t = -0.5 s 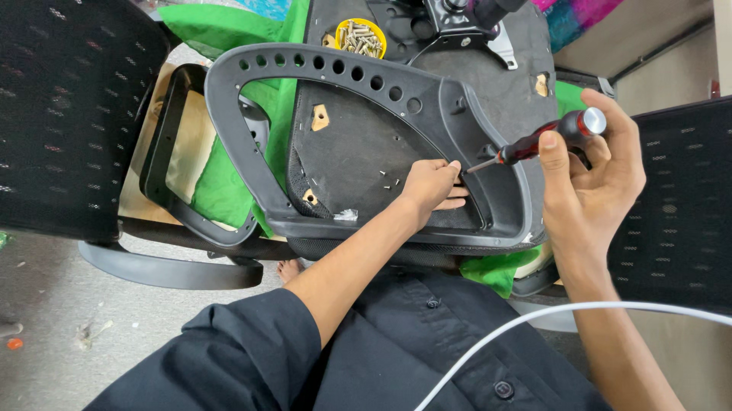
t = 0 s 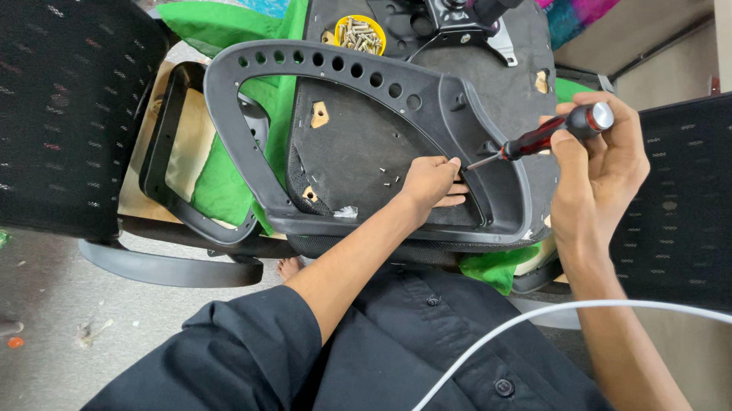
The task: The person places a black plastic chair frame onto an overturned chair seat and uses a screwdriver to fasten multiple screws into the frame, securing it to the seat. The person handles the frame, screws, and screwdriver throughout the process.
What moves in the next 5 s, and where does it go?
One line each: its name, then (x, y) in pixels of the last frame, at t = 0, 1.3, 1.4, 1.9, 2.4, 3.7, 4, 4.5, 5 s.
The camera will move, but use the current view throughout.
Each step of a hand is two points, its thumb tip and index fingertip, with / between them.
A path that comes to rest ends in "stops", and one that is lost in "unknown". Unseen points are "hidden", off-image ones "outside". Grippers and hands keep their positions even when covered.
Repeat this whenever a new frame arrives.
right hand: (559, 133)/(578, 102) (573, 134)/(588, 95) (570, 130)/(589, 98) (555, 131)/(590, 96) (577, 144)/(589, 101) (571, 138)/(591, 93) (569, 129)/(590, 99) (546, 129)/(580, 100) (566, 130)/(585, 97)

